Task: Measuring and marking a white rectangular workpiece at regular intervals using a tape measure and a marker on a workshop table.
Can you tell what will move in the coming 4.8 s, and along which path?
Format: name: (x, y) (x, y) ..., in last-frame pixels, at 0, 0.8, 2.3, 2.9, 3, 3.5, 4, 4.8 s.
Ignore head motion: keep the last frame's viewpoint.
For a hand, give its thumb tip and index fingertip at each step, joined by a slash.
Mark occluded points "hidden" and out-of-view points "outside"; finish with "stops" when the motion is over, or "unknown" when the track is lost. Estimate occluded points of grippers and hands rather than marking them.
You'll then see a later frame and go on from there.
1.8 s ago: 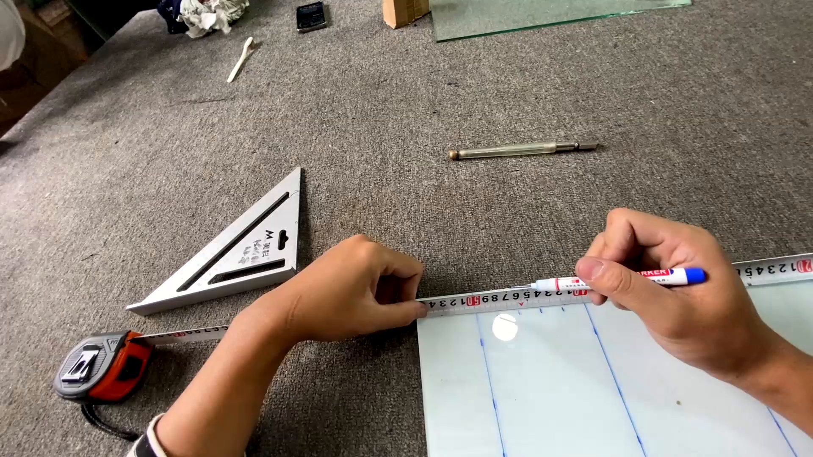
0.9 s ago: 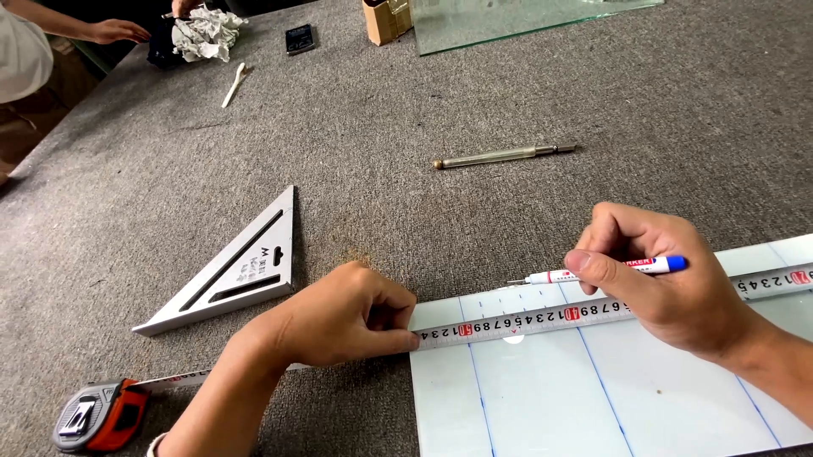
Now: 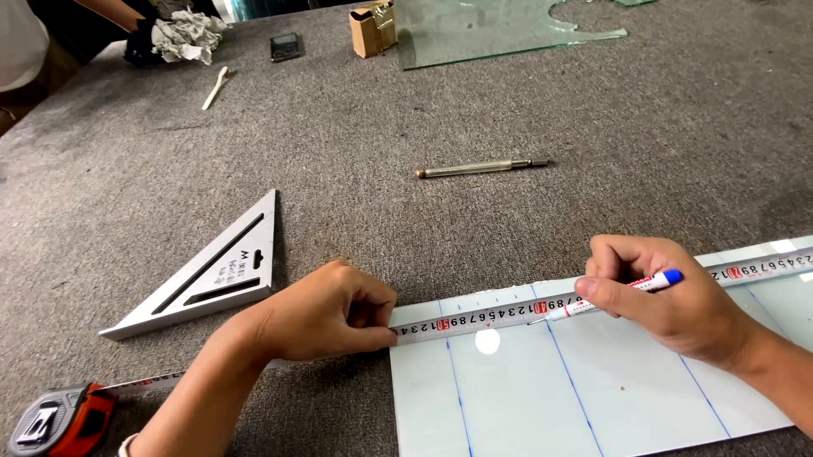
orange and grey tape measure: (61, 424) (87, 406) (92, 398) (85, 402) (84, 403) (85, 402) (83, 408) (72, 414)
white marker with blue end: (607, 298) (605, 300) (605, 300) (600, 299) (598, 300) (586, 305) stops
right hand: (578, 285)/(624, 297) (574, 287)/(621, 301) (574, 287)/(623, 300) (569, 285)/(614, 301) (567, 287)/(613, 302) (555, 298)/(596, 309) (555, 298)/(595, 310) (553, 292)/(596, 305)

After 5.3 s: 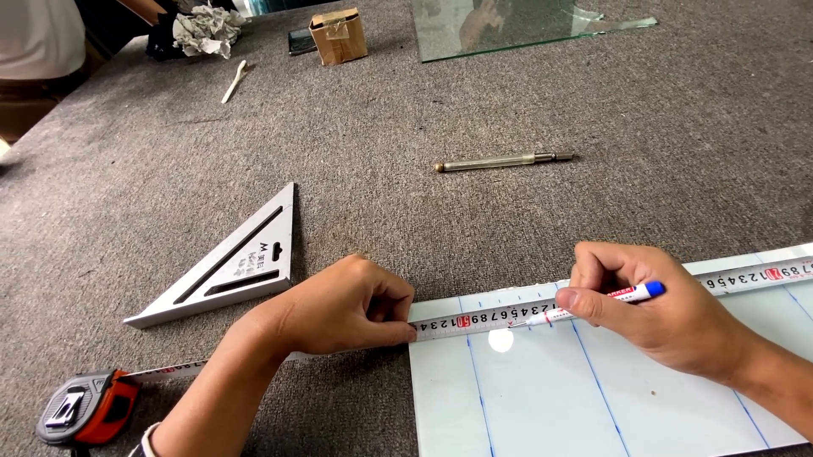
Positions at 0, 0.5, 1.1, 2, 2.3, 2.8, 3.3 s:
white marker with blue end: (589, 306) (588, 309) (589, 307) (564, 310) stops
right hand: (559, 298)/(605, 309) (557, 300)/(601, 312) (559, 297)/(604, 311) (532, 299)/(579, 315) stops

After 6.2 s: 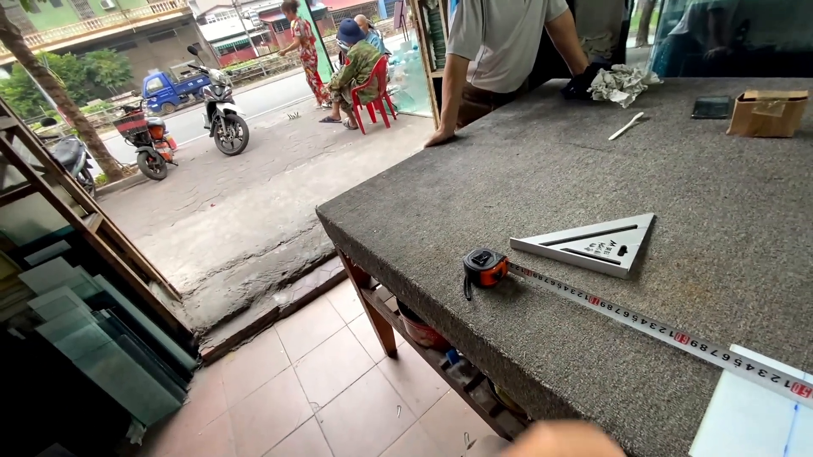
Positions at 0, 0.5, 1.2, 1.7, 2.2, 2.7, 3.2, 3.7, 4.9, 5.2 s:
orange and grey tape measure: (485, 267) (488, 262) (505, 264) (515, 265) (528, 267) (511, 263) (513, 259) (508, 260) (515, 260) (516, 260)
left hand: outside (542, 295)/(542, 268) (514, 269)/(516, 268) (509, 272)/(511, 270) (529, 281)/(526, 266) outside outside outside outside outside

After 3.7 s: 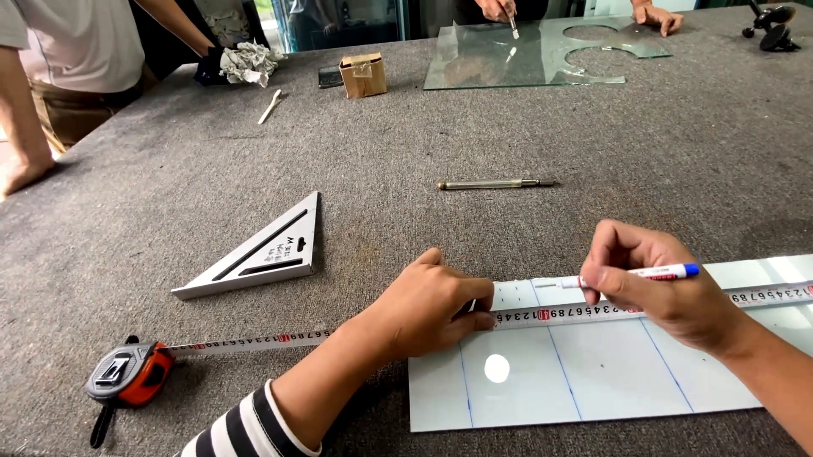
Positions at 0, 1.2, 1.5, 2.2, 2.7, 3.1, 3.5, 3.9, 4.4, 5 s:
orange and grey tape measure: (131, 374) (148, 365) stops
white marker with blue end: (622, 277) (597, 308) (597, 309) (599, 306) (581, 310) (578, 311) (578, 311) (580, 313) (574, 309) (565, 318)
right hand: (587, 276)/(598, 280) (559, 300)/(599, 310) (559, 301)/(603, 311) (560, 297)/(602, 309) (542, 304)/(583, 314) (541, 305)/(581, 316) (541, 306)/(581, 316) (541, 308)/(582, 318) (546, 318)/(554, 317) (535, 313)/(567, 325)

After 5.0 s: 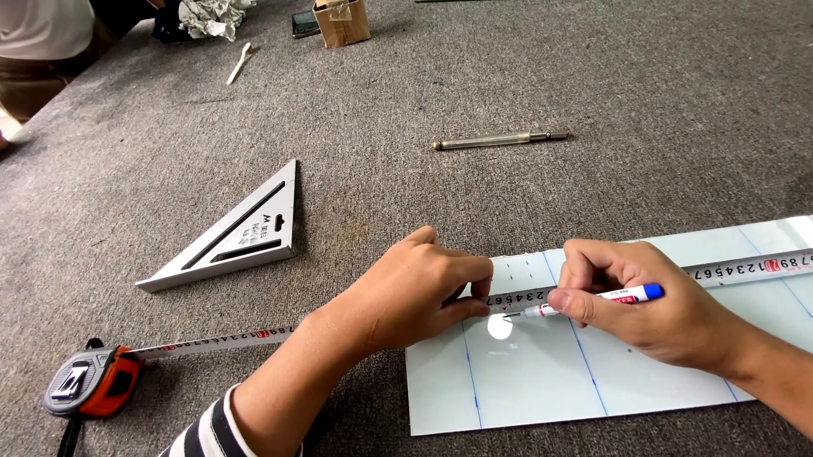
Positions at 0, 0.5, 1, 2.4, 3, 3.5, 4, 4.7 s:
white marker with blue end: (588, 302) (586, 300) (587, 302) (568, 300) (562, 300) (562, 300) (563, 301) (573, 296)
left hand: (488, 312)/(471, 300) (489, 310)/(471, 301) (487, 311)/(470, 301) (467, 314)/(456, 302) (466, 313)/(455, 302) (468, 312)/(455, 302) (468, 311)/(456, 301) (449, 312)/(439, 304)
right hand: (552, 297)/(591, 310) (551, 295)/(591, 308) (550, 296)/(591, 308) (535, 294)/(572, 308) (530, 297)/(564, 309) (527, 297)/(561, 311) (530, 299)/(564, 311) (539, 291)/(574, 301)

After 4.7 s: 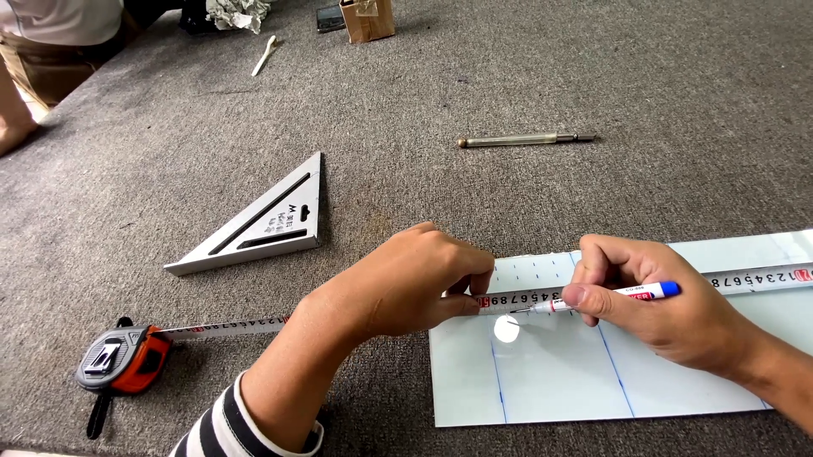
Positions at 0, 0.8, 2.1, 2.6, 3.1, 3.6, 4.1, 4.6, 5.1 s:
orange and grey tape measure: (123, 361) (125, 359) (131, 352) (131, 352) (134, 357) (149, 338) (137, 360) (153, 350) (121, 380)
white marker with blue end: (601, 298) (666, 258) (678, 212) (662, 214) (646, 216) (620, 261) (622, 277) (622, 275) (722, 239)
left hand: (475, 309)/(466, 300) (472, 308)/(462, 304) outside unknown
right hand: (566, 292)/(602, 304) (668, 241)/(635, 254) (653, 213)/(642, 212) unknown

